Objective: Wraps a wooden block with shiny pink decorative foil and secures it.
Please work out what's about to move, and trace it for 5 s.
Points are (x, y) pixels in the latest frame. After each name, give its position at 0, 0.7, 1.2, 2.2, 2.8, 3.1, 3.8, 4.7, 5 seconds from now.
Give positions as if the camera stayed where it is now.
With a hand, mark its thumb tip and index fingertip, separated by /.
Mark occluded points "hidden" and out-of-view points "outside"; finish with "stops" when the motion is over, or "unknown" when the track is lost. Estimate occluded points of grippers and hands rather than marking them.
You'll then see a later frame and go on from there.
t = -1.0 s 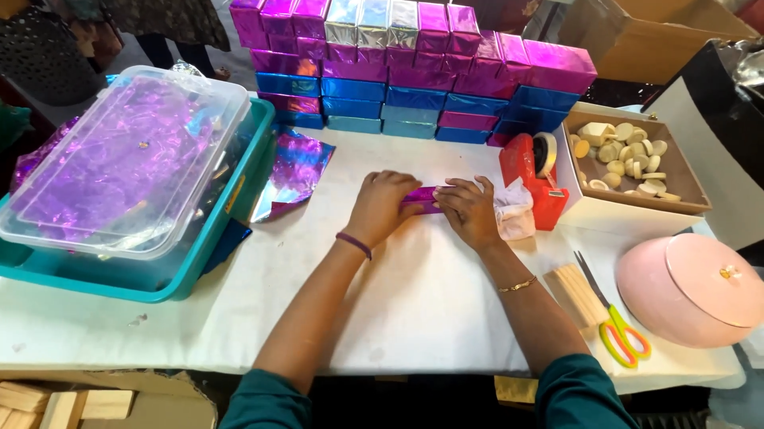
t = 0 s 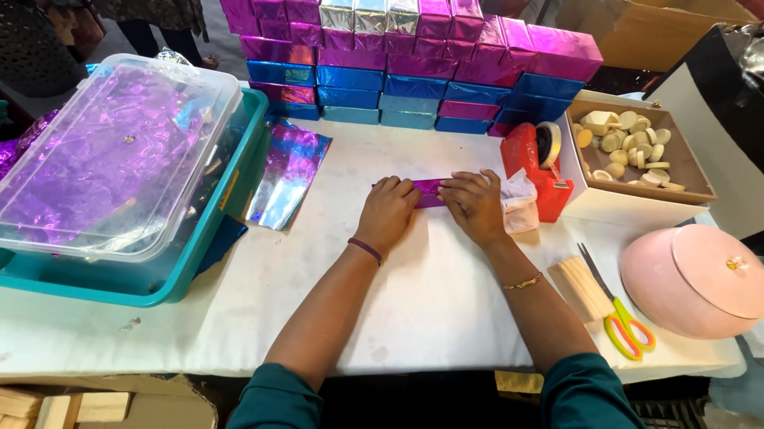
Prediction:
right hand: (441, 198)/(439, 193) (569, 172)/(578, 176) (568, 173)/(574, 176) (568, 188)/(588, 182) (548, 184)/(563, 168) (333, 190)/(311, 154) (434, 204)/(429, 181) (432, 189)/(452, 174) (430, 185)/(453, 175)

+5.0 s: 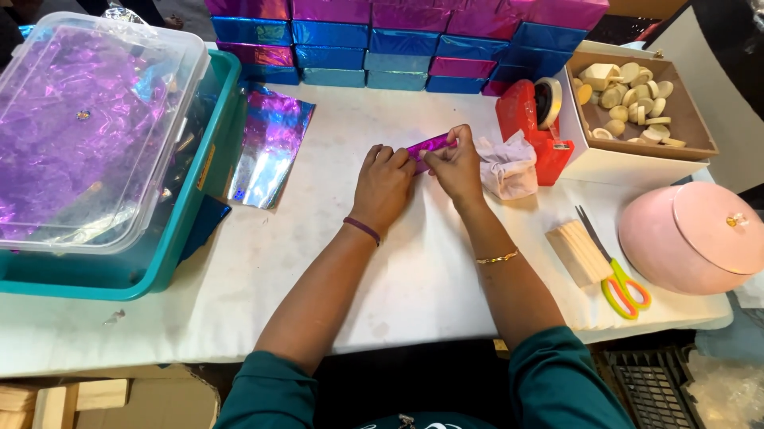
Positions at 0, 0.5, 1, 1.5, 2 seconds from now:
left hand: (407, 174)/(410, 168) (407, 173)/(410, 168) (408, 173)/(411, 166) (410, 171)/(415, 153) (396, 171)/(389, 147)
right hand: (423, 151)/(447, 140) (423, 154)/(446, 147) (427, 165)/(454, 168) (440, 160)/(461, 162) (434, 171)/(452, 116)

